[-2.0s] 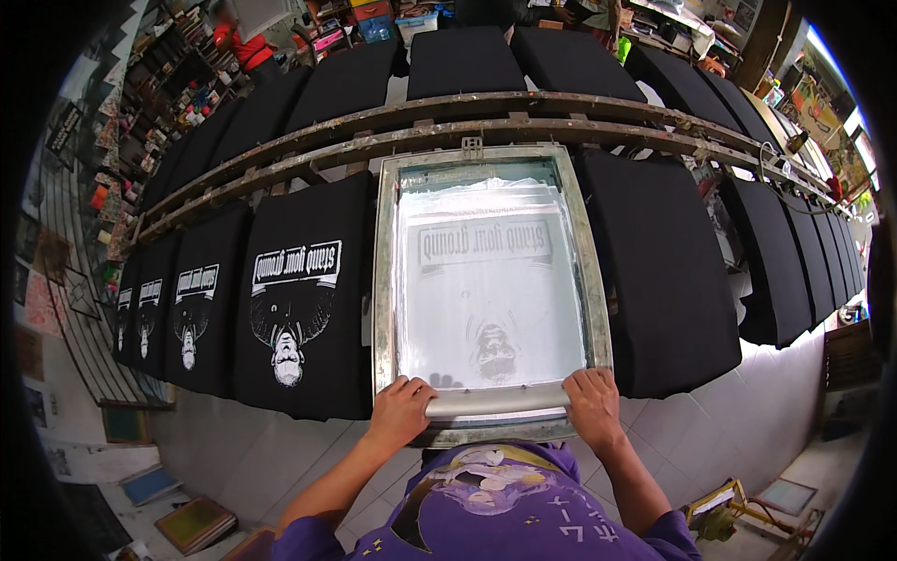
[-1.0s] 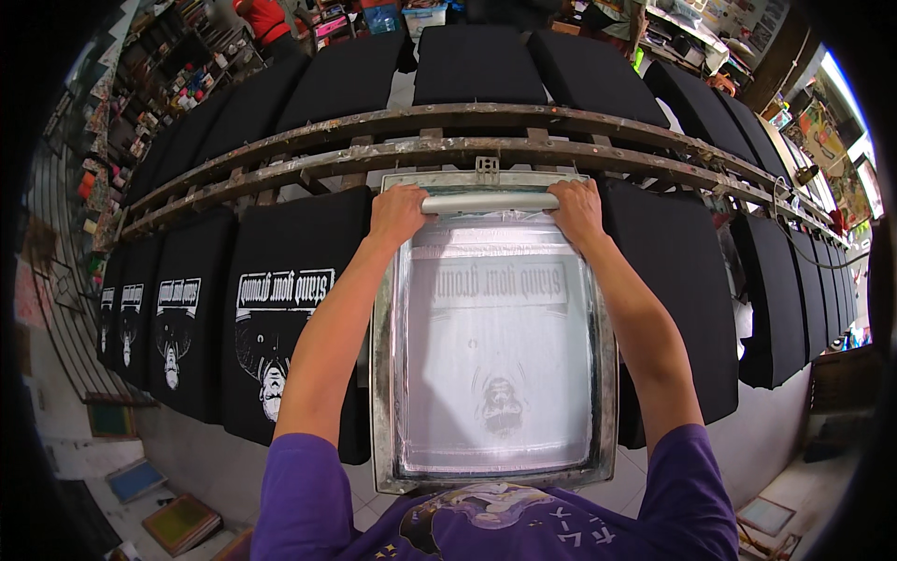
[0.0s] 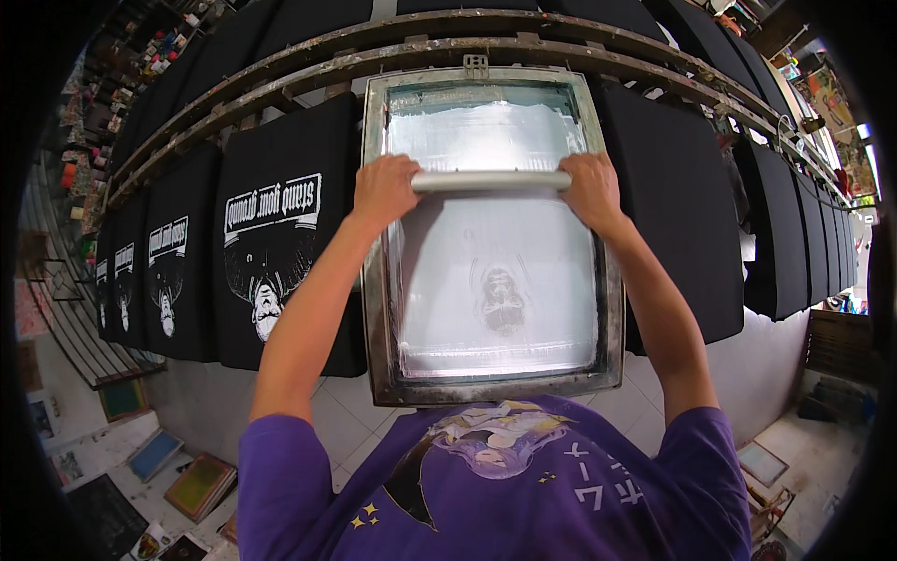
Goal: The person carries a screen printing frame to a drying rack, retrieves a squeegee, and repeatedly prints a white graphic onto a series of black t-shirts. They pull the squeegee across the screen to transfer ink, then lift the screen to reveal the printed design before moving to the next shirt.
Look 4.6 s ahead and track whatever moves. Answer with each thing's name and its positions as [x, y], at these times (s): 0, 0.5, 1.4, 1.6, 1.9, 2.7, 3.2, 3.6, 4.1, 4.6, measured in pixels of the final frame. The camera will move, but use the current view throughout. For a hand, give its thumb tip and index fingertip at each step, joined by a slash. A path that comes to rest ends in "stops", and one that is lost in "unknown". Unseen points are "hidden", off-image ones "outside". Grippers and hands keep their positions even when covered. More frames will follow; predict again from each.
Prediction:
wide metal squeegee: [491, 181] [501, 376] [507, 378] [504, 392] [509, 374] [500, 368] [492, 216] [488, 108] [498, 376] [501, 360]
left hand: [419, 189]/[417, 177] [429, 386]/[440, 364] [417, 384]/[435, 361] [425, 400]/[440, 380] [422, 387]/[436, 364] [425, 382]/[437, 365] [414, 235]/[427, 213] [415, 124]/[407, 109] [419, 393]/[433, 373] [425, 382]/[438, 359]
right hand: [567, 182]/[564, 176] [587, 378]/[578, 368] [592, 372]/[585, 363] [583, 387]/[577, 379] [593, 370]/[587, 362] [577, 373]/[575, 360] [576, 227]/[568, 212] [560, 119]/[557, 95] [587, 375]/[579, 362] [581, 363]/[574, 349]

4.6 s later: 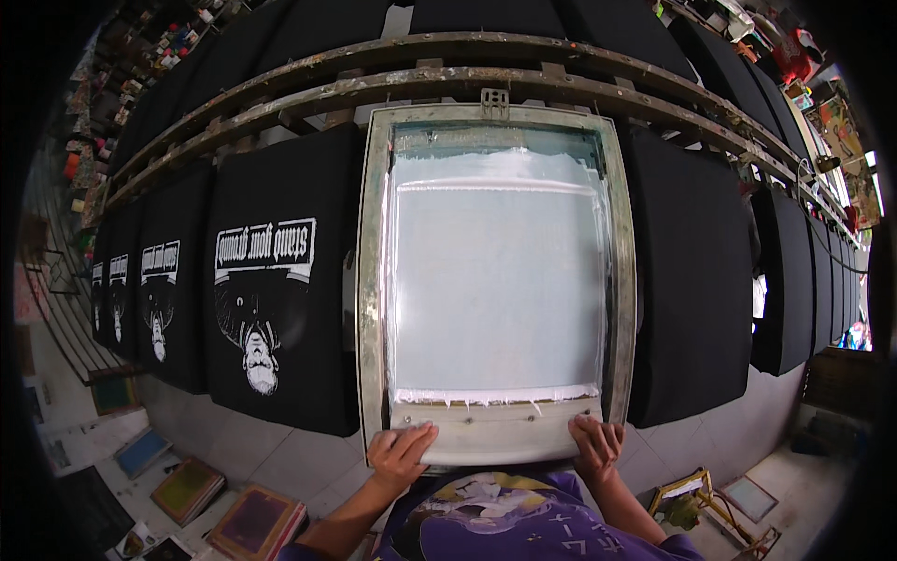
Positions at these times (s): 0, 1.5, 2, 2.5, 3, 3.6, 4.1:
metal screen printing frame: [498, 272] [498, 272] [493, 270] [495, 266] [660, 320] [715, 363] [671, 295]
wide metal squeegee: [498, 433] [495, 460] [495, 440] [497, 444] [575, 489] [661, 490] [675, 431]
left hand: [419, 448]/[434, 429] [438, 479]/[435, 464] [365, 417]/[365, 412] [366, 384]/[365, 381] [516, 420]/[505, 401] [637, 425]/[621, 415] [598, 398]/[585, 398]
right hand: [579, 437]/[573, 424] [568, 476]/[561, 455] [618, 397]/[624, 383] [642, 358]/[624, 370] [711, 464]/[695, 455] [749, 461]/[731, 465] [759, 356]/[744, 358]

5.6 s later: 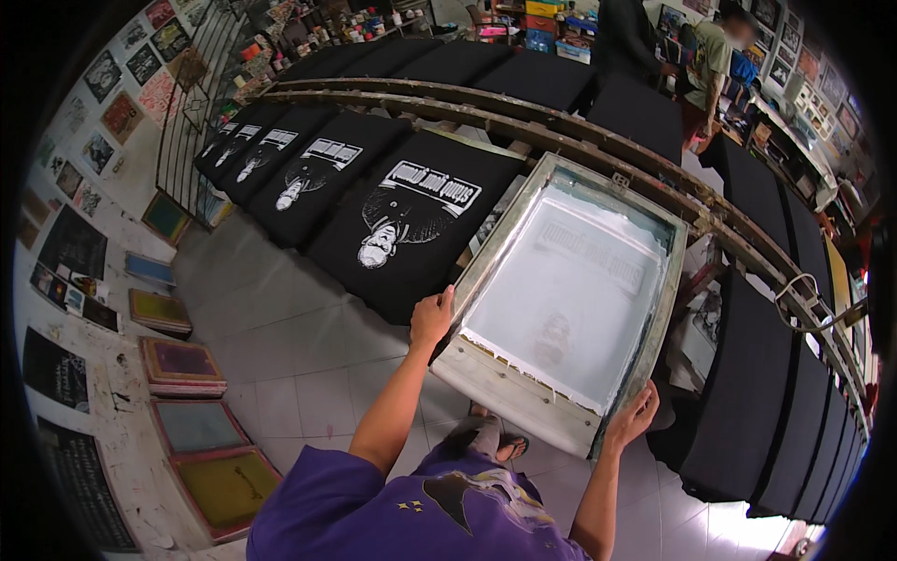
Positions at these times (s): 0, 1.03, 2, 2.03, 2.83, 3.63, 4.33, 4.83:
wide metal squeegee: [519, 393] [515, 397] [532, 386] [532, 384] [609, 222] [522, 399] [533, 386] [530, 384]
left hand: [452, 287]/[446, 301] [448, 290]/[453, 301] [467, 361]/[485, 352] [465, 360]/[487, 351] [572, 207]/[568, 193] [464, 371]/[481, 361] [467, 358]/[486, 348] [464, 353]/[484, 347]
right hand: [647, 391]/[649, 383] [547, 448]/[566, 420] [590, 427]/[593, 414] [591, 426]/[594, 414] [655, 247]/[656, 241] [584, 435]/[587, 426] [592, 425]/[592, 417] [590, 428]/[591, 415]

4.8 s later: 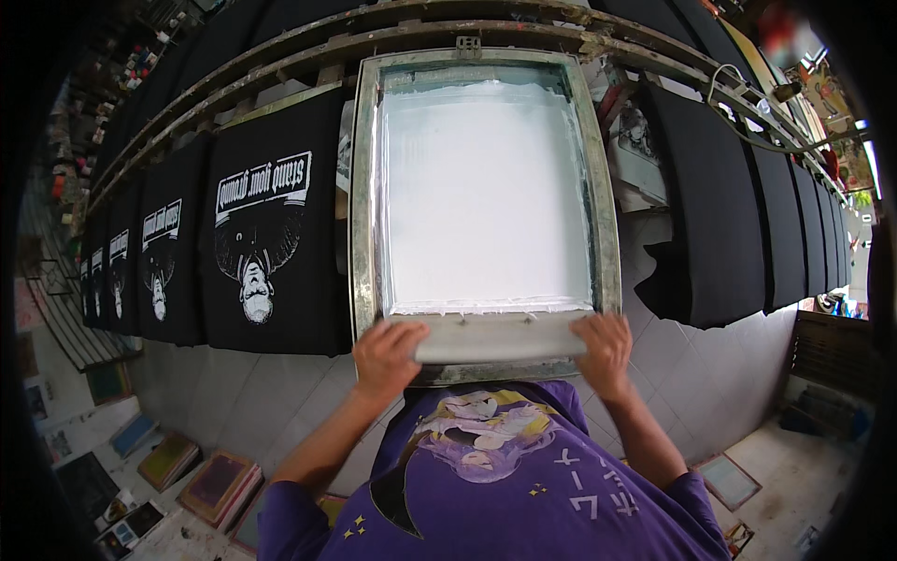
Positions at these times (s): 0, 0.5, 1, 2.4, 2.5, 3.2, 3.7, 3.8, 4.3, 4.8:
wide metal squeegee: [495, 338] [497, 338] [496, 358] [498, 329] [496, 358] [491, 208] [490, 97] [489, 131] [496, 364] [497, 360]
left hand: [409, 349]/[423, 331] [416, 346]/[425, 327] [418, 369]/[431, 353] [404, 344]/[417, 318] [406, 374]/[424, 349] [409, 229]/[427, 204] [417, 117]/[404, 102] [409, 153]/[397, 135] [419, 384]/[436, 365] [364, 349]/[359, 357]
right hand: [583, 342]/[578, 330] [583, 338]/[579, 326] [581, 359]/[573, 348] [589, 325]/[581, 311] [587, 354]/[577, 340] [577, 225]/[567, 202] [566, 121]/[563, 91] [572, 155]/[569, 123] [573, 379]/[563, 355] [615, 324]/[625, 313]

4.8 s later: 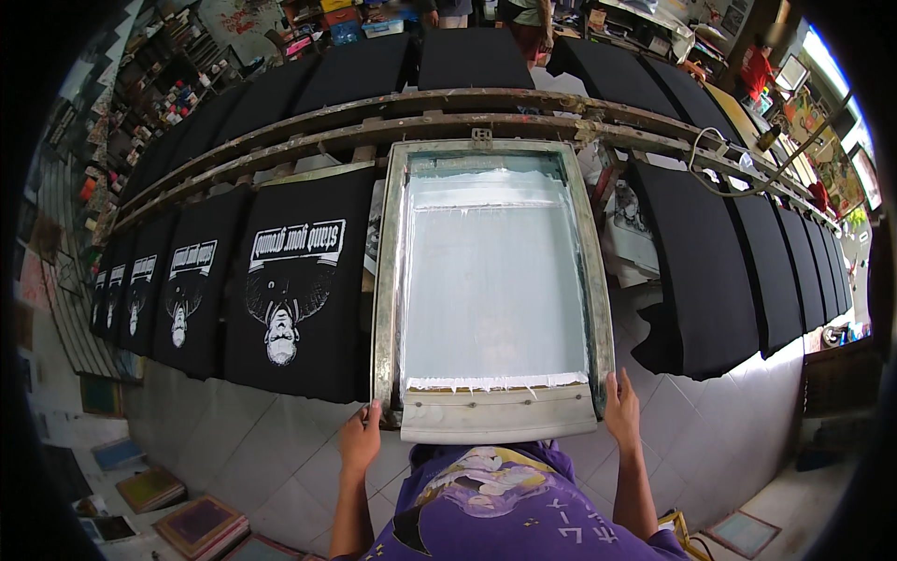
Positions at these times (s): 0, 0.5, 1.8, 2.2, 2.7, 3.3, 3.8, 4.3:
metal screen printing frame: [492, 278] [492, 273] [678, 393] [685, 358] [681, 318] [696, 287] [699, 278] [687, 281]
wide metal squeegee: [499, 414] [499, 402] [649, 510] [677, 479] [700, 431] [739, 389] [740, 378] [726, 380]
left hand: [376, 401]/[370, 410] [371, 343]/[373, 365] [604, 466]/[585, 464] [630, 439]/[608, 446] [653, 395]/[625, 405] [670, 360]/[656, 387] [670, 350]/[655, 359] [658, 352]/[644, 363]
right hand: [607, 377]/[618, 369] [614, 317]/[612, 324] [741, 463]/[727, 467] [756, 425]/[743, 429] [765, 365]/[753, 370] [780, 312]/[772, 323] [781, 307]/[773, 317] [776, 310]/[766, 314]

